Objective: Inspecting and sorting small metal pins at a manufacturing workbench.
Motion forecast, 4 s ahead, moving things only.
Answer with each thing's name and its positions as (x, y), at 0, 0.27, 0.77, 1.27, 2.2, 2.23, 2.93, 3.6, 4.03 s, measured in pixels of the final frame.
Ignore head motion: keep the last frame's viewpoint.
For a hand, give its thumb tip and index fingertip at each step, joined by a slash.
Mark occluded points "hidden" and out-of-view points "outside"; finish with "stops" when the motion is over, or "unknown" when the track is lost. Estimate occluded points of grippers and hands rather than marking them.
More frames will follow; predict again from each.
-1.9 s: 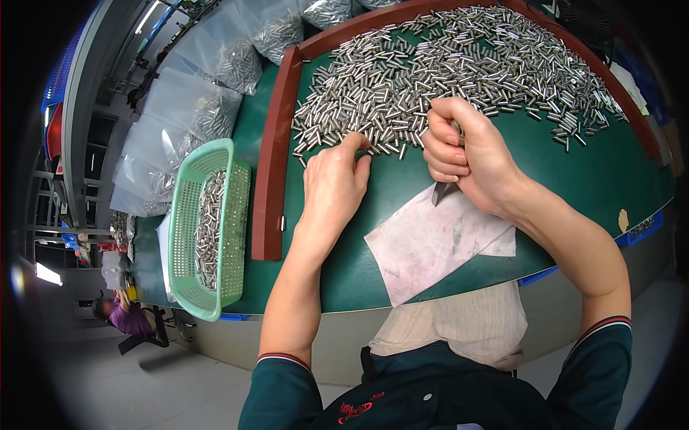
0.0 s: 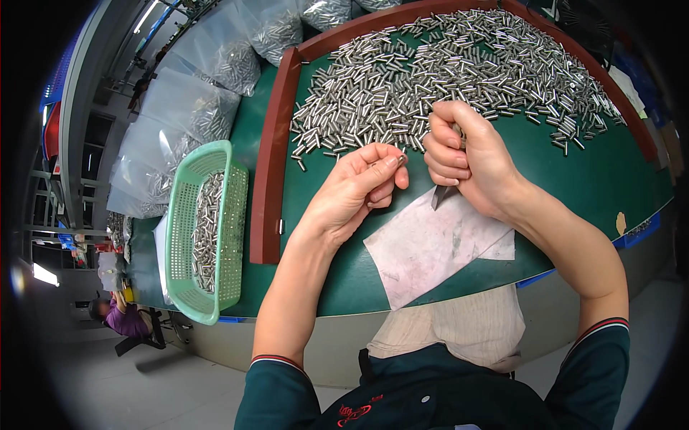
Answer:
metal scraper knife: hidden (442, 192) (443, 183) (442, 183) hidden hidden (432, 182) stops
handful of small metal pins: (396, 161) (396, 164) (378, 174) (398, 188) (393, 192) (392, 192) (398, 155) hidden hidden
left hand: (392, 157)/(401, 158) (391, 154)/(401, 161) (403, 165)/(406, 169) (410, 195)/(400, 188) (409, 193)/(399, 192) (409, 193)/(400, 193) (392, 153)/(399, 159) (332, 146)/(319, 151) (350, 157)/(339, 159)

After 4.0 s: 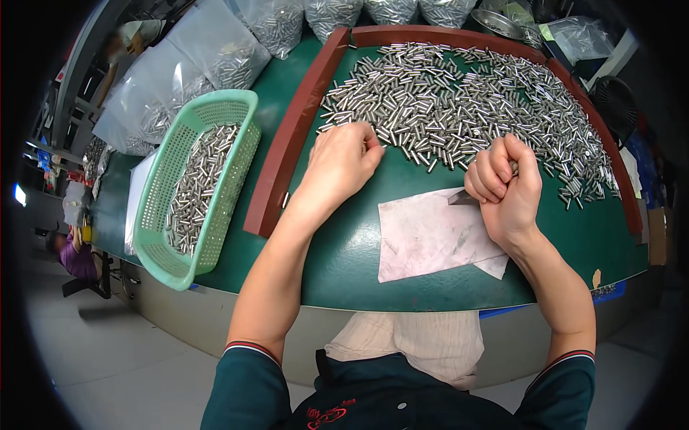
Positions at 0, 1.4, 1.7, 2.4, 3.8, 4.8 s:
handful of small metal pins: hidden (425, 187) (421, 186) (416, 179) (409, 161) (434, 161)
left hand: (380, 153)/(367, 151) (453, 188)/(453, 194) (440, 166)/(450, 177) (428, 150)/(436, 174) (408, 166)/(400, 160) (431, 162)/(443, 166)

